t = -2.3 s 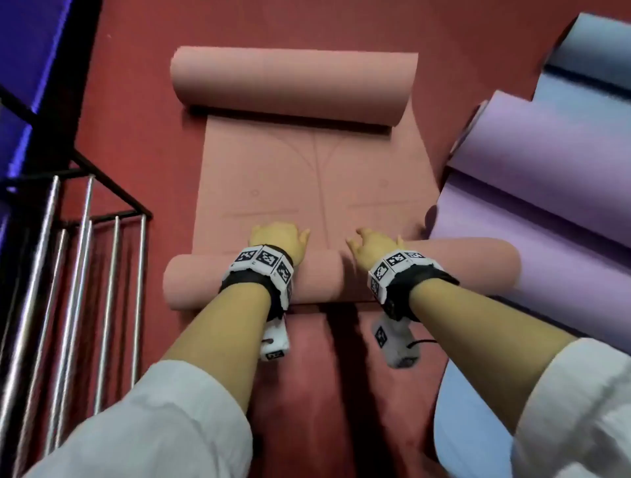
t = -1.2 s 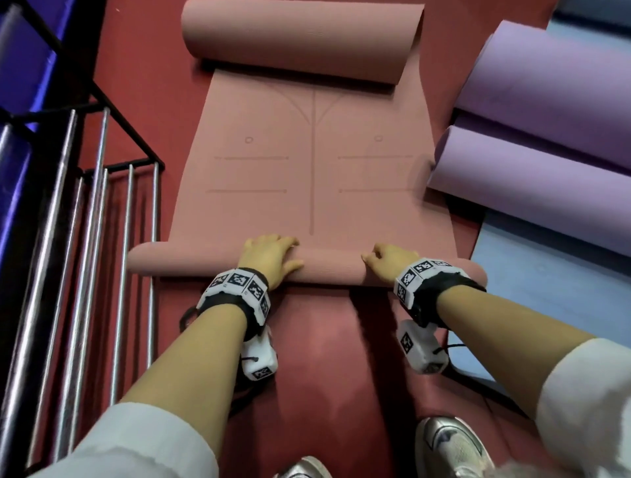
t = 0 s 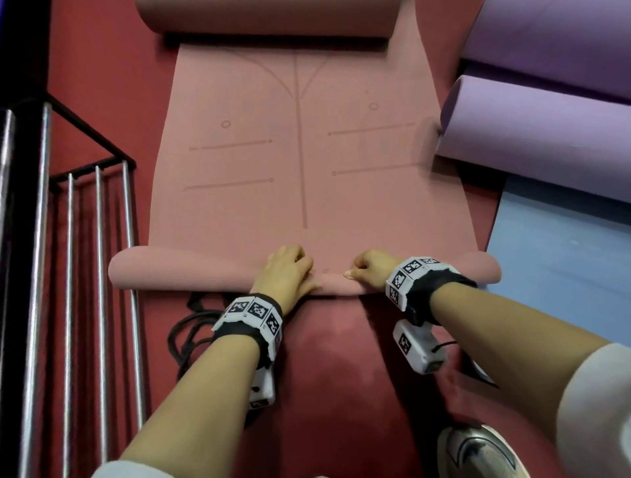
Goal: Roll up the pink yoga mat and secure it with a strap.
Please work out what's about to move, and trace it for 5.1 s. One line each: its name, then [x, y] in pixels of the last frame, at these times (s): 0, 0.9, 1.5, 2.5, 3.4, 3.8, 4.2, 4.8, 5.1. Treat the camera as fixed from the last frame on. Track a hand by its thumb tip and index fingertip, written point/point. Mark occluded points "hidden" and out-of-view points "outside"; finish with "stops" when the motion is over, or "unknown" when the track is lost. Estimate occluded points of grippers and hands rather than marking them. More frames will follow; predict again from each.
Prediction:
pink yoga mat: [301, 158] [298, 148] [300, 142] [298, 130] [297, 116] [299, 109] [297, 102] [292, 125] [300, 151]
left hand: [320, 284]/[303, 271] [306, 270]/[306, 243] [300, 238]/[298, 229] [294, 229]/[285, 222] [286, 209]/[290, 200] [317, 216]/[293, 171] [295, 218]/[290, 193] [288, 259]/[283, 234] [326, 255]/[318, 232]
right hand: [344, 272]/[362, 282] [330, 248]/[331, 240] [336, 267]/[343, 251] [347, 224]/[342, 222] [347, 213]/[342, 193] [337, 206]/[344, 187] [352, 203]/[343, 187] [344, 236]/[338, 224] [361, 253]/[351, 230]

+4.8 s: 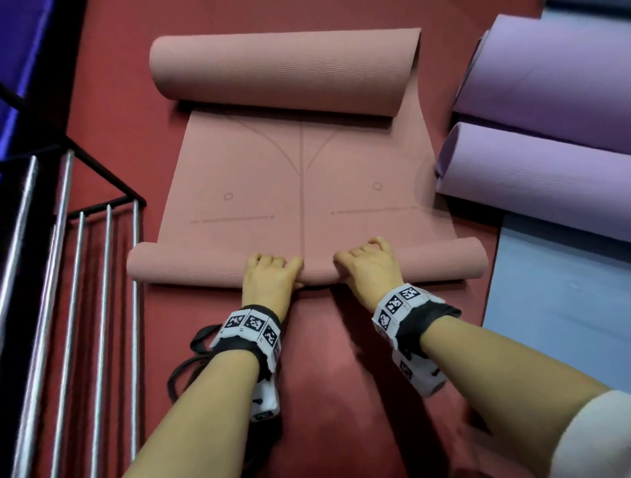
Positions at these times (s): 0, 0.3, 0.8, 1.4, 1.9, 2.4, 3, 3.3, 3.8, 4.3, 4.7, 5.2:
pink yoga mat: [301, 172] [308, 196] [308, 193] [307, 185] [307, 177] [305, 171] [312, 205] [311, 202] [310, 189] [309, 189] [313, 205] [315, 216]
left hand: [294, 299]/[289, 274] [332, 296]/[324, 272] [327, 276]/[316, 262] [322, 270]/[314, 252] [318, 288]/[303, 256] [324, 266]/[299, 234] [323, 288]/[314, 257] [318, 269]/[315, 251] [322, 272]/[305, 243] [326, 264]/[307, 234] [321, 289]/[312, 244] [319, 260]/[307, 224]
right hand: [349, 277]/[343, 265] [366, 295]/[356, 271] [364, 272]/[362, 260] [365, 282]/[372, 267] [360, 281]/[367, 254] [371, 258]/[364, 239] [373, 291]/[367, 261] [369, 266]/[367, 241] [366, 268]/[366, 221] [381, 268]/[375, 244] [377, 281]/[370, 251] [376, 253]/[374, 223]

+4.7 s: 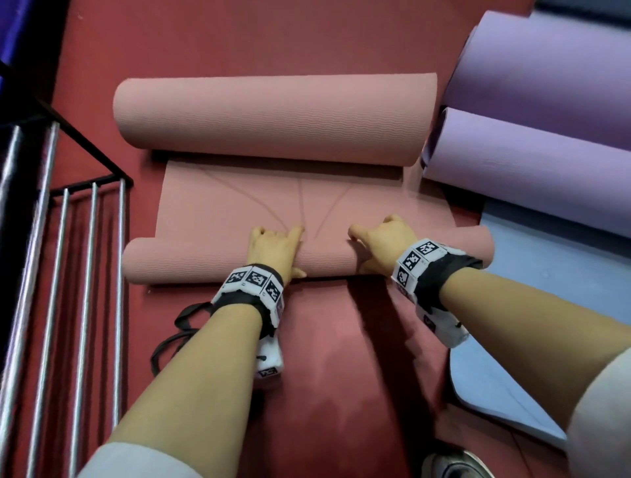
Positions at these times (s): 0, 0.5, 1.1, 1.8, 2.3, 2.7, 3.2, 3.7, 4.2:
pink yoga mat: [301, 187] [303, 198] [301, 188] [302, 208] [302, 218] [306, 216] [305, 217] [303, 219] [305, 240]
left hand: [306, 270]/[299, 226] [304, 241]/[294, 206] [306, 246]/[290, 199] [307, 270]/[295, 236] [310, 271]/[296, 228] [318, 275]/[293, 226] [315, 260]/[293, 214] [291, 266]/[284, 232] [313, 314]/[302, 266]
right hand: [360, 263]/[355, 234] [360, 236]/[359, 207] [342, 245]/[355, 209] [354, 269]/[358, 234] [355, 266]/[359, 230] [344, 273]/[351, 218] [341, 257]/[348, 210] [353, 262]/[352, 229] [365, 307]/[361, 265]

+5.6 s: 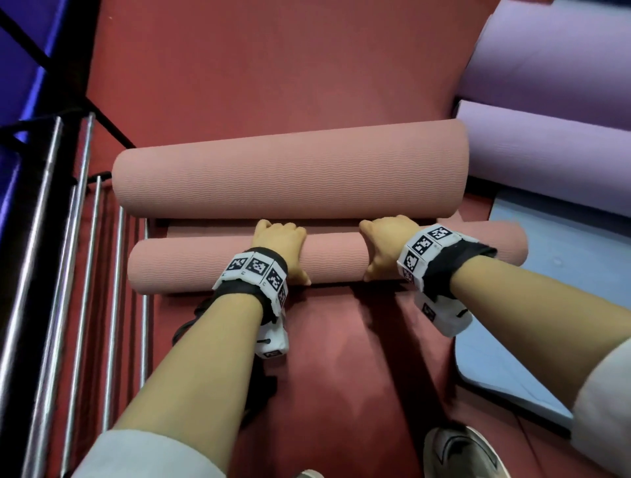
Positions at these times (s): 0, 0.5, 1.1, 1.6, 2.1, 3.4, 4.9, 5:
pink yoga mat: [320, 232] [322, 242] [324, 236] [321, 234] [322, 214] [316, 222] [317, 223] [313, 205]
left hand: [312, 280]/[301, 238] [313, 289]/[301, 244] [320, 270]/[300, 219] [335, 242]/[300, 215] [334, 287]/[317, 221] [318, 287]/[299, 240] [306, 205]/[289, 194] [304, 191]/[276, 150]
right hand: [363, 276]/[368, 236] [359, 289]/[361, 242] [362, 276]/[361, 220] [370, 296]/[366, 242] [358, 277]/[357, 227] [364, 278]/[361, 232] [352, 268]/[354, 223] [350, 264]/[353, 224]

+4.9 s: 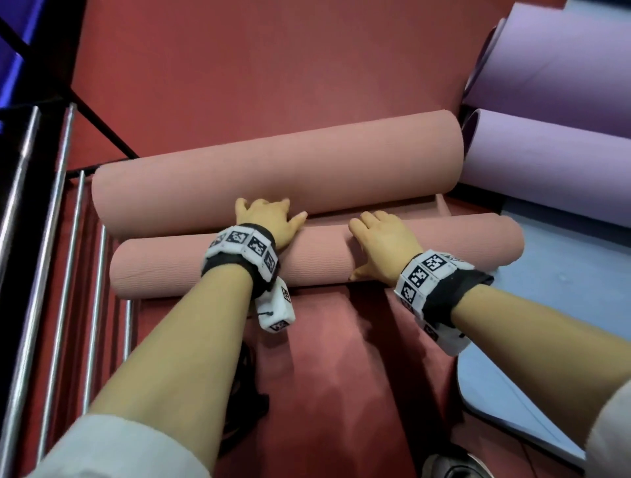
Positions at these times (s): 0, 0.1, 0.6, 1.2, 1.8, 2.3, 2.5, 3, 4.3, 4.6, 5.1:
pink yoga mat: [315, 232] [312, 212] [301, 190] [313, 224] [315, 214] [322, 240] [325, 240] [311, 219] [320, 245] [319, 215] [320, 243]
left hand: [305, 212]/[286, 199] [303, 197]/[274, 151] [272, 273]/[267, 220] [287, 276]/[271, 203] [283, 271]/[279, 210] [310, 271]/[287, 235] [312, 233]/[284, 224] [306, 298]/[288, 241] [291, 294]/[280, 229] [299, 251]/[263, 199] [280, 287]/[272, 229]
right hand: [352, 281]/[355, 233] [349, 277]/[353, 233] [343, 267]/[348, 221] [341, 265]/[357, 214] [347, 265]/[345, 224] [363, 283]/[345, 230] [361, 283]/[347, 233] [342, 301]/[327, 240] [343, 293]/[347, 242] [333, 254]/[348, 207] [349, 299]/[354, 247]

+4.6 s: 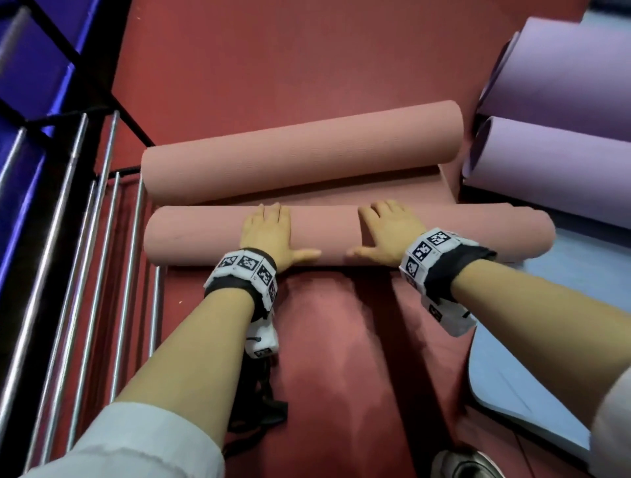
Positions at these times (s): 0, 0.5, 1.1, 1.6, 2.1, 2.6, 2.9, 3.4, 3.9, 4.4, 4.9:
pink yoga mat: [335, 215] [336, 241] [332, 218] [337, 229] [340, 240] [335, 232] [340, 250] [347, 220] [343, 249] [346, 229] [351, 242]
left hand: [316, 248]/[284, 199] [297, 282]/[291, 227] [314, 194]/[290, 149] [296, 276]/[298, 218] [321, 217]/[286, 207] [310, 281]/[297, 217] [316, 290]/[304, 238] [335, 248]/[309, 194] [308, 289]/[312, 223] [317, 271]/[303, 197] [323, 252]/[300, 219]
right hand: [349, 252]/[364, 209] [363, 295]/[368, 246] [363, 280]/[366, 237] [370, 276]/[378, 226] [375, 277]/[377, 236] [355, 278]/[366, 222] [359, 290]/[373, 245] [365, 209]/[382, 207] [361, 288]/[375, 241] [357, 271]/[371, 210] [365, 253]/[384, 220]

